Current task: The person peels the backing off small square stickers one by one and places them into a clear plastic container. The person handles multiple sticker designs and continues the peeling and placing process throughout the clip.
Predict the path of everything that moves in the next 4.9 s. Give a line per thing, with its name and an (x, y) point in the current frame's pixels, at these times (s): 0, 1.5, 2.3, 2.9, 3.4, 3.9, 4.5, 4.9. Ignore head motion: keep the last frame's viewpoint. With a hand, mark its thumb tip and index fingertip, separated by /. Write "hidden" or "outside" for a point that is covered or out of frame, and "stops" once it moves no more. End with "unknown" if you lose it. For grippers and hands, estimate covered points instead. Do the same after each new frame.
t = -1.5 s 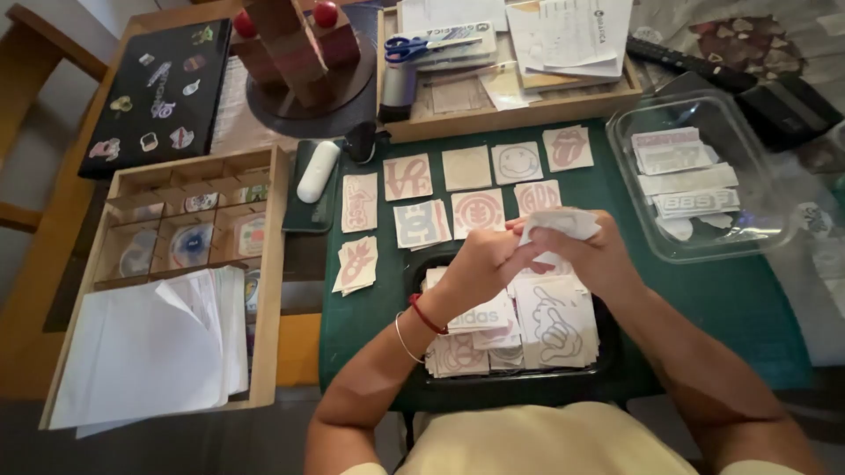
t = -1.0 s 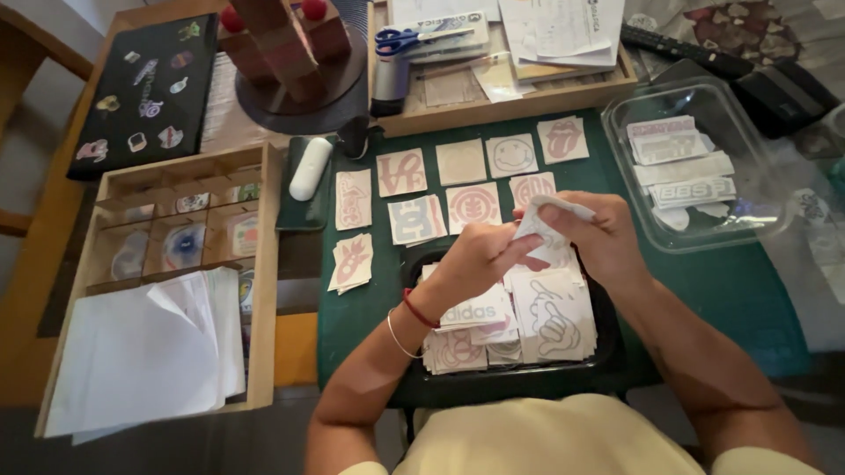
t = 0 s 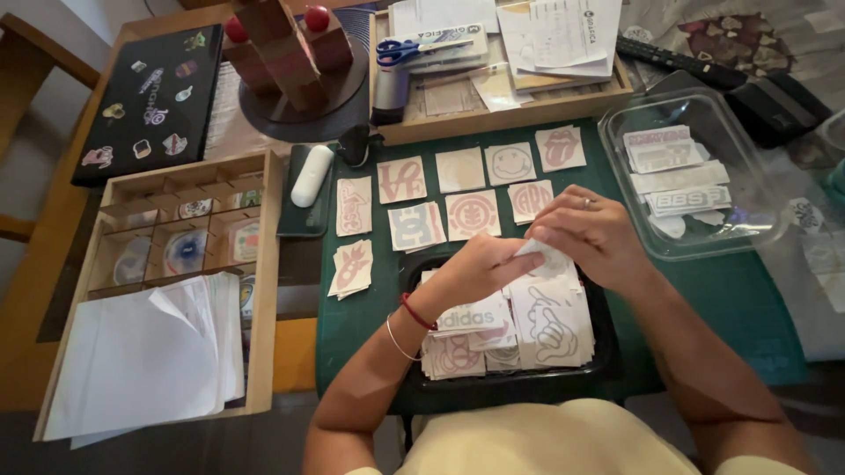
small stack of white stickers with grey cartoon outline: (544, 256) (529, 213) (525, 198) (523, 202) (513, 198) (523, 209) (501, 238) (496, 237)
left hand: (537, 259)/(523, 269) (513, 220)/(525, 208) (497, 206)/(513, 200) (493, 205)/(503, 204) (488, 199)/(498, 193) (500, 205)/(512, 198) (513, 213)/(528, 202) (510, 202)/(516, 197)
right hand: (534, 231)/(530, 235) (552, 198)/(558, 206) (548, 202)/(561, 223) (551, 200)/(563, 233) (540, 207)/(551, 231) (523, 219)/(528, 239) (505, 247)/(510, 264) (486, 282)/(501, 193)

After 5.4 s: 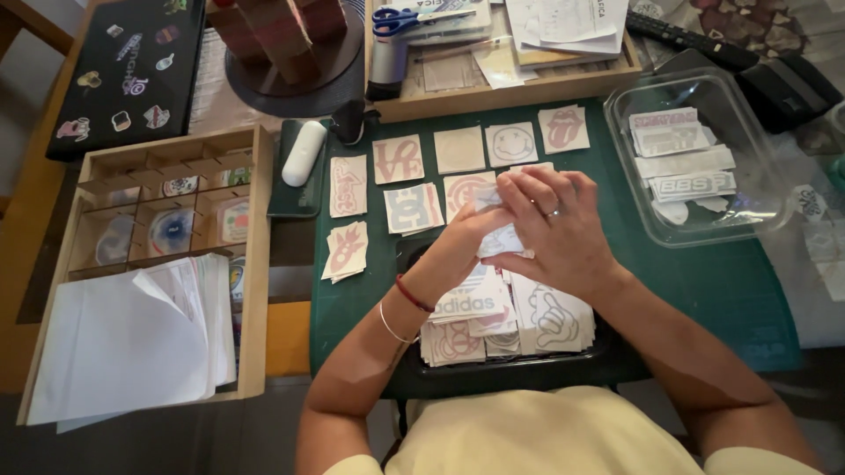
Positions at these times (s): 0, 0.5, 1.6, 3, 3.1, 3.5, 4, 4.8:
small stack of white stickers with grey cartoon outline: (499, 222) (502, 226) (492, 206) (529, 248) (530, 247) (528, 238) (518, 214) (512, 208)
left hand: (521, 209)/(532, 191) (525, 213)/(539, 204) (512, 188)/(515, 181) (544, 250)/(528, 258) (544, 246)/(536, 249) (535, 220)/(535, 242) (511, 204)/(525, 217) (510, 189)/(545, 189)
right hand: (481, 261)/(498, 179) (479, 272)/(496, 181) (497, 243)/(514, 169) (530, 240)/(544, 239) (530, 235)/(548, 235) (537, 214)/(557, 221) (538, 203)/(554, 194) (517, 223)/(520, 236)

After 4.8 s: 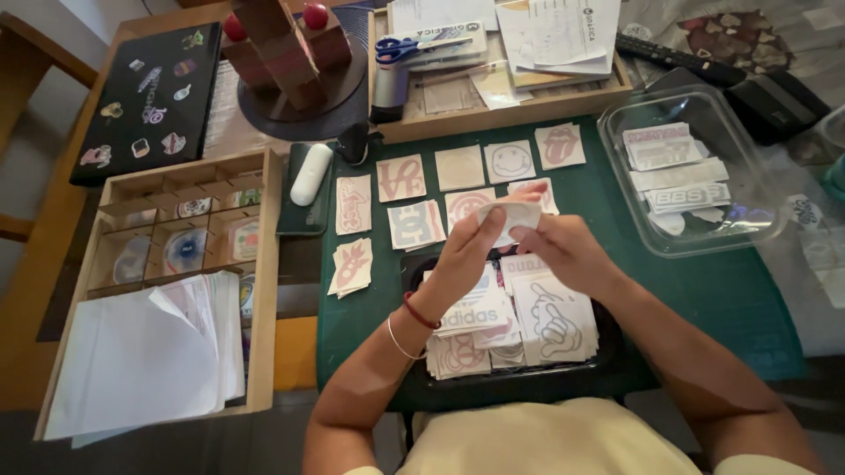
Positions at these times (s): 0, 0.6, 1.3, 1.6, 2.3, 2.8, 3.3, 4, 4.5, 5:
small stack of white stickers with grey cartoon outline: (510, 222) (522, 232) (523, 235) (542, 237) (536, 264) (538, 253) (548, 236) (527, 225) (529, 215) (528, 237)
left hand: (507, 203)/(540, 203) (531, 242)/(530, 228) (528, 250)/(532, 254) (540, 250)/(536, 262) (552, 266)/(532, 278) (547, 252)/(537, 270) (540, 254)/(527, 285) (512, 221)/(514, 224) (540, 242)/(527, 221) (527, 237)/(512, 241)
right hand: (516, 237)/(519, 249) (538, 211)/(532, 214) (518, 235)/(514, 212) (516, 249)/(535, 226) (535, 245)/(561, 251) (543, 237)/(576, 244) (558, 218)/(609, 238) (531, 239)/(529, 204) (544, 203)/(545, 202) (530, 228)/(560, 242)

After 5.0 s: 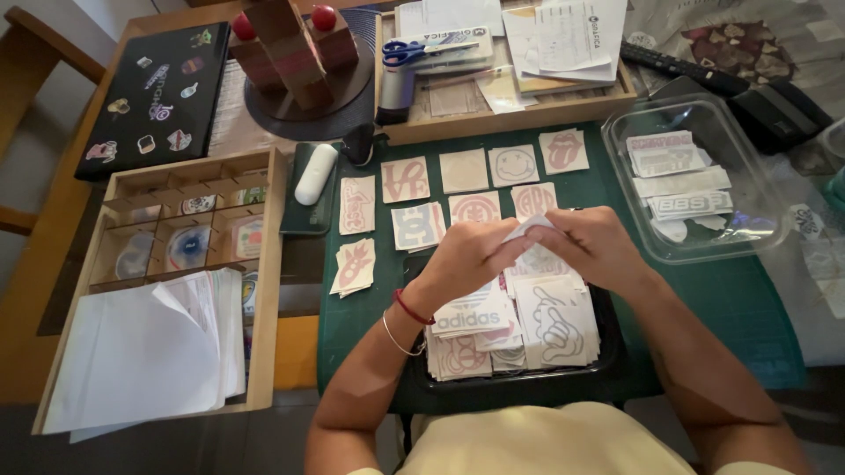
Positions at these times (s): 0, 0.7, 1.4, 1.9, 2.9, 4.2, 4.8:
small stack of white stickers with grey cartoon outline: (533, 240) (531, 254) (524, 245) (524, 248) (511, 242) (537, 249) (552, 259)
left hand: (532, 241)/(517, 244) (526, 229)/(513, 252) (512, 216)/(490, 243) (510, 219)/(490, 245) (504, 212)/(480, 237) (530, 245)/(496, 259) (530, 257)/(502, 272)
right hand: (535, 232)/(565, 246) (525, 246)/(565, 258) (533, 234)/(566, 252) (536, 238)/(562, 257) (532, 251)/(563, 272) (534, 244)/(576, 259) (542, 239)/(551, 250)

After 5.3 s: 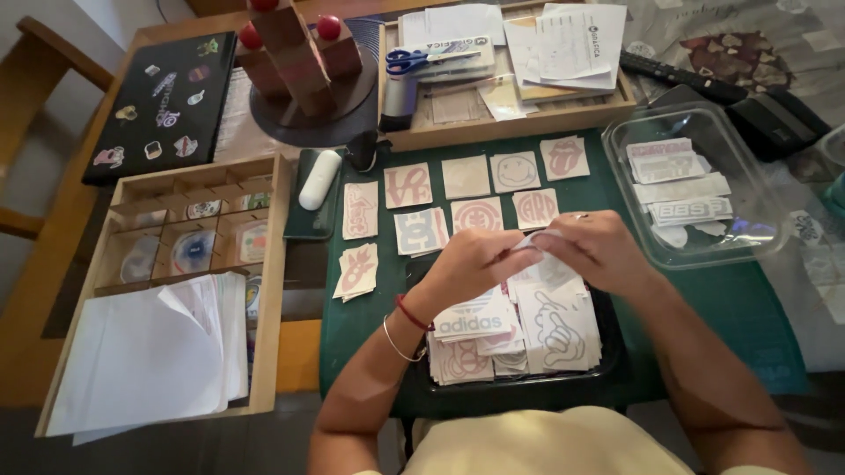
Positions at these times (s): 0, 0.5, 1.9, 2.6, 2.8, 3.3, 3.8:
small stack of white stickers with grey cartoon outline: (545, 259) (547, 256) (534, 242) (536, 248) (539, 237) (534, 226) (544, 215)
left hand: (536, 253)/(507, 266) (540, 247)/(499, 267) (540, 253)/(495, 273) (532, 261)/(508, 287) (532, 254)/(501, 272) (523, 242)/(493, 261) (540, 249)/(521, 272)
right hand: (540, 243)/(545, 252) (542, 230)/(556, 243) (536, 247)/(563, 270) (548, 242)/(569, 261) (541, 241)/(566, 261) (546, 231)/(565, 250) (548, 223)/(585, 250)

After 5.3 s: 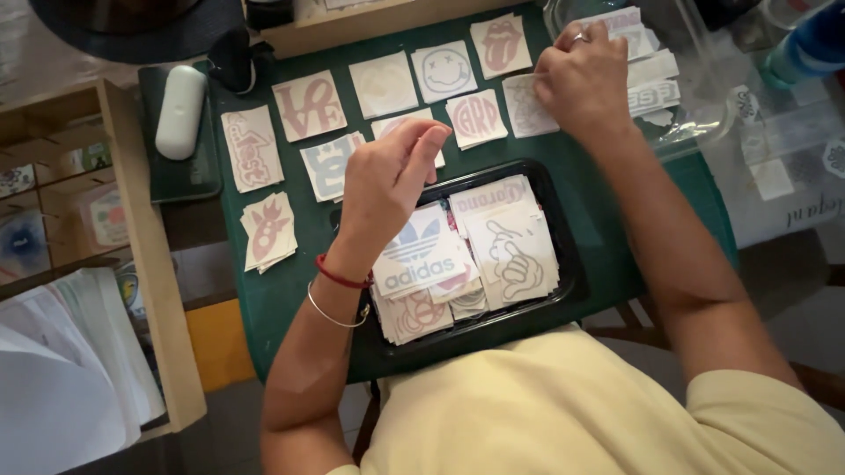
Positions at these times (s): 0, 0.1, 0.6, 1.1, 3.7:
right hand: (537, 76)/(542, 69) (537, 80)/(544, 71) (575, 100)/(597, 71) (575, 89)/(594, 71) (672, 7)/outside

